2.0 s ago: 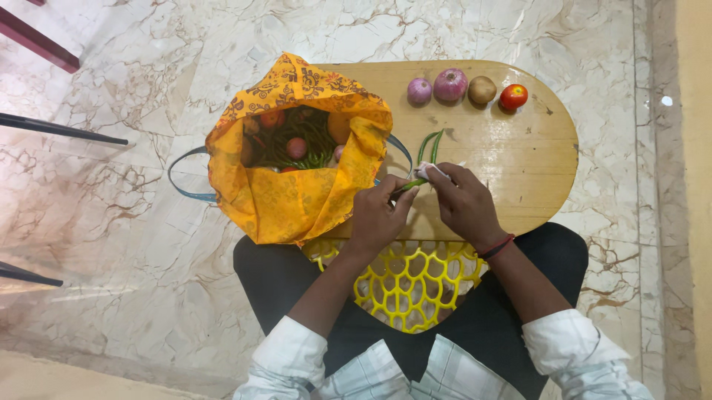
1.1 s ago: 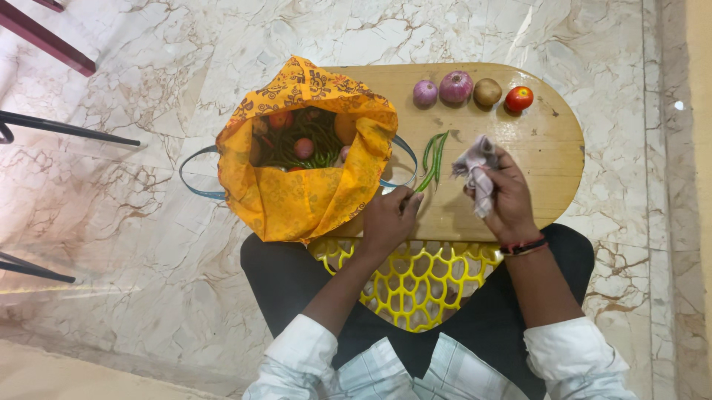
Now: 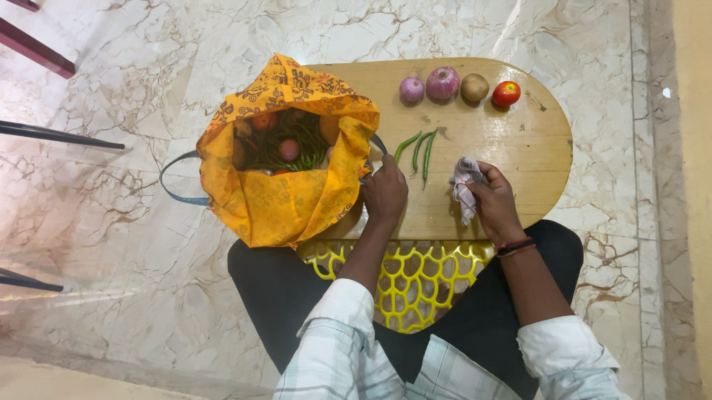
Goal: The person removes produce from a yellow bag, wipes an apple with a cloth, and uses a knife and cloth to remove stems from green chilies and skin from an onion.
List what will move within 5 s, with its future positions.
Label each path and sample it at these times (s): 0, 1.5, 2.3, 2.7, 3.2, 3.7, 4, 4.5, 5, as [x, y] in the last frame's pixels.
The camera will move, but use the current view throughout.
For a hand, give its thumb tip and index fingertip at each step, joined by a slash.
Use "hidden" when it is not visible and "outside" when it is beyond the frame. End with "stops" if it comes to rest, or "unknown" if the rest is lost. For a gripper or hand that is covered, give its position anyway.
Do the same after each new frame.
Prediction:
small white checked cloth: [466, 186] [458, 189] stops
left hand: [398, 168]/[390, 168] [337, 143]/[333, 137] [316, 163]/[304, 148] [323, 152]/[306, 151] [311, 150]/[304, 155] [285, 150]/[283, 153] [328, 155]/[313, 156] [340, 149]/[322, 134] [318, 164]/[317, 148]
right hand: [468, 181]/[469, 164] [460, 183]/[460, 167] [457, 184]/[458, 169] stops

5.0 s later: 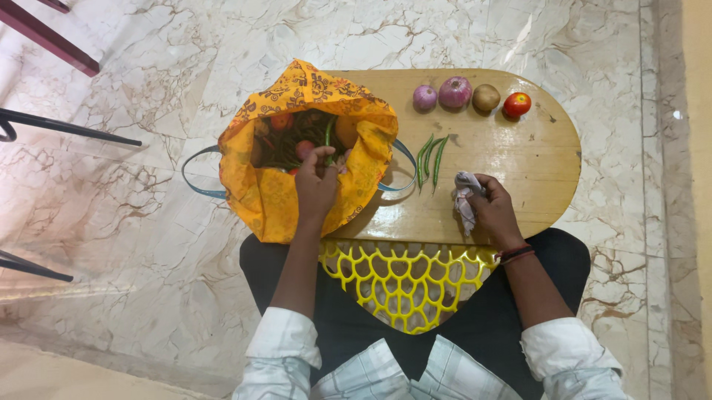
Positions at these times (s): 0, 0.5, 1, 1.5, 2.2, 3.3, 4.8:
small white checked cloth: [466, 197] [466, 194] [473, 170] [446, 171] [460, 169] [448, 178] [436, 194]
long green chili: [328, 136] [379, 128] [442, 144] [455, 160] [447, 179] hidden [421, 198]
left hand: [334, 166]/[334, 151] [375, 172]/[375, 159] [428, 174]/[428, 162] [433, 189]/[442, 184] [436, 189]/[445, 185] [444, 198]/[441, 199] [418, 206]/[409, 205]
right hand: [468, 195]/[467, 179] [469, 192]/[468, 176] [475, 179]/[484, 154] [462, 179]/[446, 158] [469, 174]/[456, 154] [462, 181]/[451, 164] [444, 201]/[435, 187]

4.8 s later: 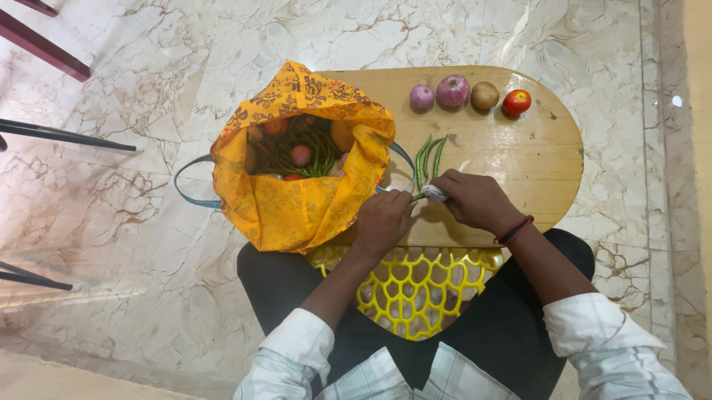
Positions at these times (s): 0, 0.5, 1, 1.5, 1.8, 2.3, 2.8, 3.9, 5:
small white checked cloth: [435, 192] [465, 171] [431, 197] [442, 192] [446, 181] [454, 187] [454, 190] [450, 181] [440, 187]
long green chili: [419, 197] [432, 179] [439, 173] [447, 167] [435, 184] [434, 180] [437, 198] [436, 184] hidden
left hand: [416, 205]/[407, 205] [411, 197]/[405, 209] [420, 187]/[421, 205] [426, 191]/[415, 211] [418, 195]/[406, 216] [414, 195]/[403, 213] [425, 202]/[412, 221] [427, 201]/[422, 210] [432, 199]/[422, 206]
right hand: [444, 200]/[434, 185] [470, 176]/[459, 158] [436, 203]/[428, 178] [449, 201]/[443, 174] [451, 191]/[443, 163] [460, 190]/[459, 159] [456, 196]/[447, 174] [459, 191]/[453, 162] [450, 203]/[440, 178]

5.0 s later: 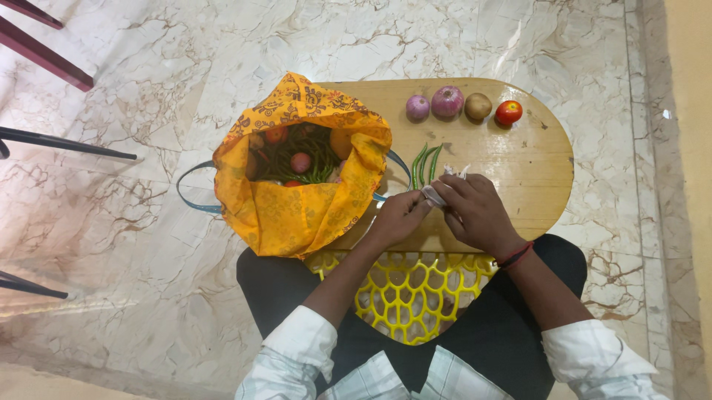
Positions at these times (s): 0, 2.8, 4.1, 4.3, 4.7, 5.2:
small white checked cloth: [438, 192] [442, 156] [420, 159] [417, 162] [444, 157] [429, 166]
long green chili: hidden hidden [410, 170] [405, 171] [429, 167] [424, 174]
left hand: [430, 204]/[420, 211] [429, 156]/[430, 152] [429, 170]/[428, 150] [426, 172]/[423, 157] [419, 178]/[410, 188] [422, 177]/[416, 188]
right hand: [448, 208]/[437, 184] outside [433, 169]/[423, 141] [435, 170]/[422, 144] [454, 163]/[445, 152] [442, 170]/[431, 159]

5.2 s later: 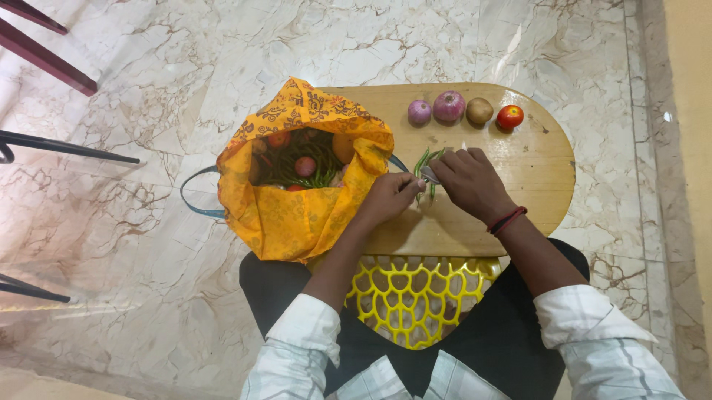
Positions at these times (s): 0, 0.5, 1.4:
right hand: [443, 176]/[432, 165] [431, 186]/[421, 174] [435, 180]/[423, 169]

